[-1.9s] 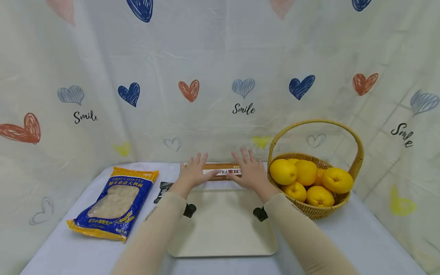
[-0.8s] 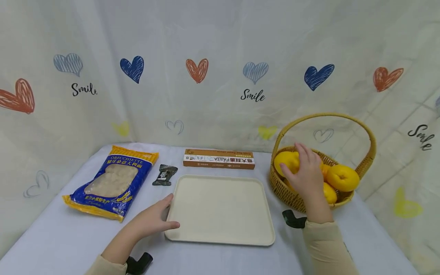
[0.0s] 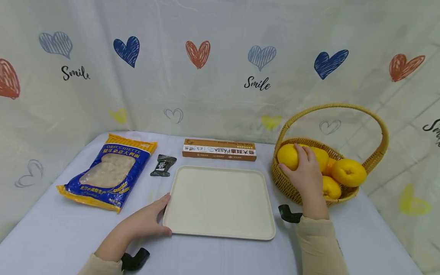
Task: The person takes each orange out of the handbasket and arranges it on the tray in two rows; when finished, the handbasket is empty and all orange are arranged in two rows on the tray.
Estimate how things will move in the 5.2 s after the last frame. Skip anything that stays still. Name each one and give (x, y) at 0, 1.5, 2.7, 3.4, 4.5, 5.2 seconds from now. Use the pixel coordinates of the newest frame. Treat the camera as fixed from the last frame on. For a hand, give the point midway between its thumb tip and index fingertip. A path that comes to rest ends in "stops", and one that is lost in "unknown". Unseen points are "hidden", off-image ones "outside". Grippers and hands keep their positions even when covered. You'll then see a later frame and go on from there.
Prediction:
yellow-orange round fruit: (289, 156) (274, 156) (202, 164) (186, 167) stops
right hand: (295, 154) (283, 154) (208, 163) (192, 166) stops

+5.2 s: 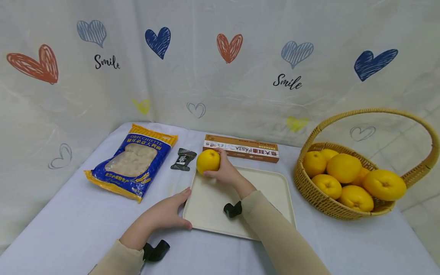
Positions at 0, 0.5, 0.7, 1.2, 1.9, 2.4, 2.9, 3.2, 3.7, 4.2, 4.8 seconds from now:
right hand: (214, 160) (211, 159) (211, 160) (212, 158) (213, 159) (212, 158) (214, 156) (246, 154) (325, 162) (383, 169) (392, 179)

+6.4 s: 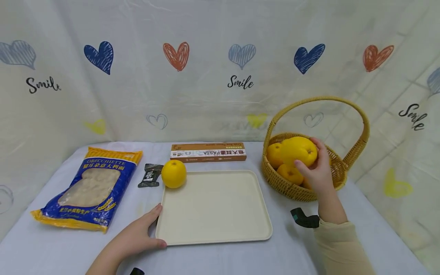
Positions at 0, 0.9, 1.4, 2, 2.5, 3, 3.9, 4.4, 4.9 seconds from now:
yellow-orange round fruit: (299, 152) (221, 160) (200, 165) (199, 172) stops
right hand: (309, 149) (225, 156) (204, 159) (203, 168) (203, 167) (203, 167) (282, 131) (310, 136) (310, 147)

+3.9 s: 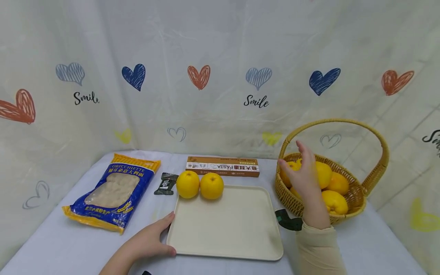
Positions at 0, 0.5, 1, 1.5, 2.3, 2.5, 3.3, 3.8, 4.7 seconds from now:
yellow-orange round fruit: (320, 174) (320, 174) (316, 174) (316, 174) (313, 163) (303, 163) (254, 174) (241, 179) (237, 185)
right hand: (295, 150) (324, 156) (325, 168) (325, 167) (322, 160) (312, 161) (263, 174) (248, 177) (244, 183)

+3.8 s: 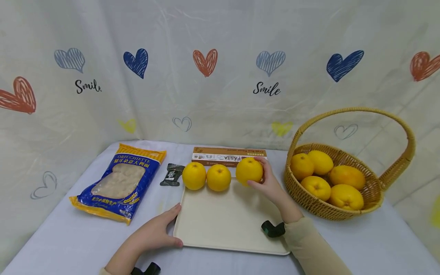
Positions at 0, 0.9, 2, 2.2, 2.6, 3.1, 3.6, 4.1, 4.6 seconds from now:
yellow-orange round fruit: (250, 172) (245, 178) stops
yellow-orange round fruit: (316, 188) (316, 188) (316, 188) (316, 188) (316, 188) (316, 188) (315, 187) (320, 179) (300, 168)
right hand: (257, 170) (252, 175) (261, 168) (280, 161) (324, 172) (326, 185) (321, 188) (330, 177) (312, 166)

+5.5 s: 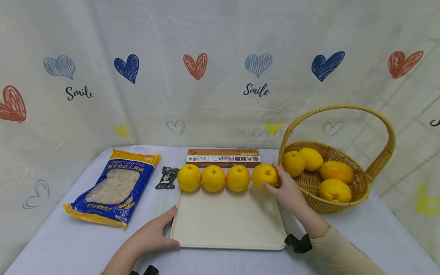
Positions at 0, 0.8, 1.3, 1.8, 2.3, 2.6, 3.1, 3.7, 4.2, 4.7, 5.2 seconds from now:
yellow-orange round fruit: (335, 191) (335, 191) (335, 191) (335, 191) (335, 191) (333, 190) (332, 189) (332, 187) (332, 173) (307, 165) (264, 176)
right hand: (274, 174) (273, 175) (274, 175) (294, 168) (334, 180) (335, 184) (333, 187) (333, 185) (334, 171) (313, 167) (270, 177)

